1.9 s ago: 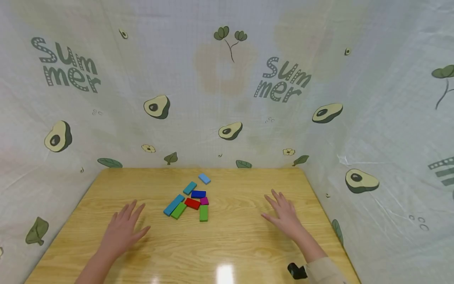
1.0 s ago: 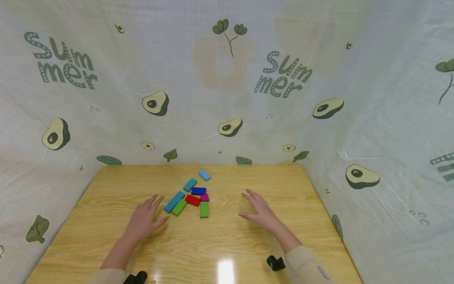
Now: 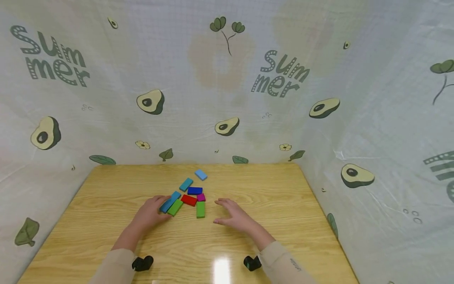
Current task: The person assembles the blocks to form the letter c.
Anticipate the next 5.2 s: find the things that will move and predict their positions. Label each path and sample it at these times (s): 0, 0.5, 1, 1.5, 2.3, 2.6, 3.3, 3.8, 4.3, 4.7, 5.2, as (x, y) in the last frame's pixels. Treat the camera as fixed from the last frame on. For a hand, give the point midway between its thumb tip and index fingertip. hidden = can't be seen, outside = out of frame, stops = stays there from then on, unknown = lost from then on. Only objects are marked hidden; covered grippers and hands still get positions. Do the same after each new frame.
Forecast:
long blue block: (170, 202) (170, 202) (170, 202) (170, 202) (172, 202) (172, 202) (170, 202) (177, 197) (191, 201) (203, 206) (214, 211)
left hand: (169, 209) (167, 209) (169, 210) (173, 207) (171, 206) (172, 206) (170, 206) (177, 201) (191, 203) (204, 209) (215, 214)

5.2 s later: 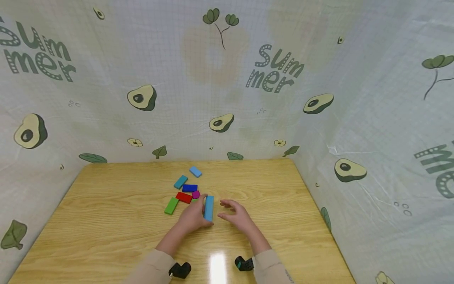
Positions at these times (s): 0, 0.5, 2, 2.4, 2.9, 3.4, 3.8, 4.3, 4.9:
left hand: (211, 212) (215, 214) (211, 219) (211, 218) (199, 214) (187, 214) (179, 214) (176, 218) (176, 219)
right hand: (220, 210) (221, 211) (217, 216) (216, 215) (209, 210) (198, 209) (194, 212) (190, 213) (190, 217)

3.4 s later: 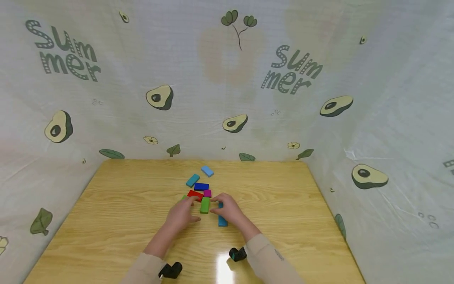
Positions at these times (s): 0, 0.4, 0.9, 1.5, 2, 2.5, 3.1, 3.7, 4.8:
green block: (205, 205) (205, 205) (204, 206) (205, 207) (207, 207) (213, 202) (226, 202) (234, 208) (233, 224)
left hand: (199, 212) (191, 212) (188, 215) (188, 217) (189, 217) (198, 216) (211, 214) (221, 211) (223, 213)
right hand: (210, 208) (205, 211) (202, 212) (202, 215) (203, 215) (210, 208) (221, 208) (229, 213) (228, 229)

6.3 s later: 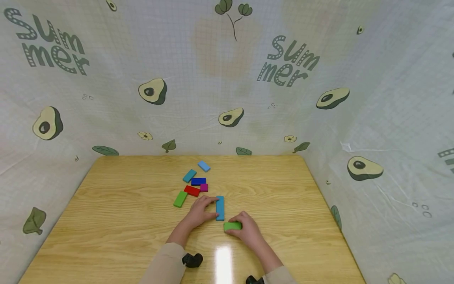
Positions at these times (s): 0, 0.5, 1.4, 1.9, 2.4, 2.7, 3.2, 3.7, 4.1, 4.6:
green block: (233, 226) (232, 229) (229, 234) (226, 233) stops

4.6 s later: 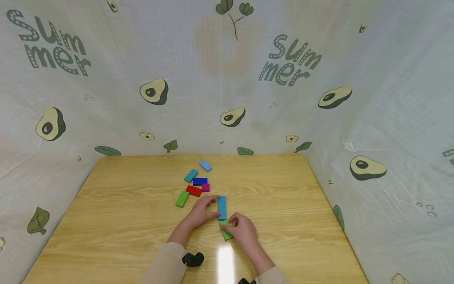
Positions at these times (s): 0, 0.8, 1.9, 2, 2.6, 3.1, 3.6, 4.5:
left hand: (220, 207) (212, 208) (201, 209) (198, 209) (181, 210) (167, 211) (160, 214) (157, 216)
right hand: (226, 229) (224, 231) (224, 233) (224, 233) (218, 218) (198, 211) (185, 208) (178, 208)

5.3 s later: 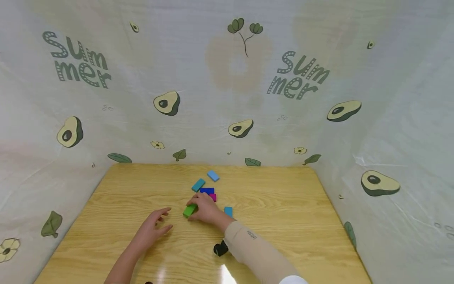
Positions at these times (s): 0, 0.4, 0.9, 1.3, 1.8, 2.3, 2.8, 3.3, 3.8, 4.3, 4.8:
green block: (190, 209) (198, 207) (214, 203) (222, 199) (232, 195) stops
left hand: (171, 220) (181, 215) (199, 212) (210, 212) (222, 214) (228, 217) stops
right hand: (186, 216) (195, 213) (209, 208) (219, 204) (228, 199) (232, 198) (231, 200) (231, 202) (232, 198) stops

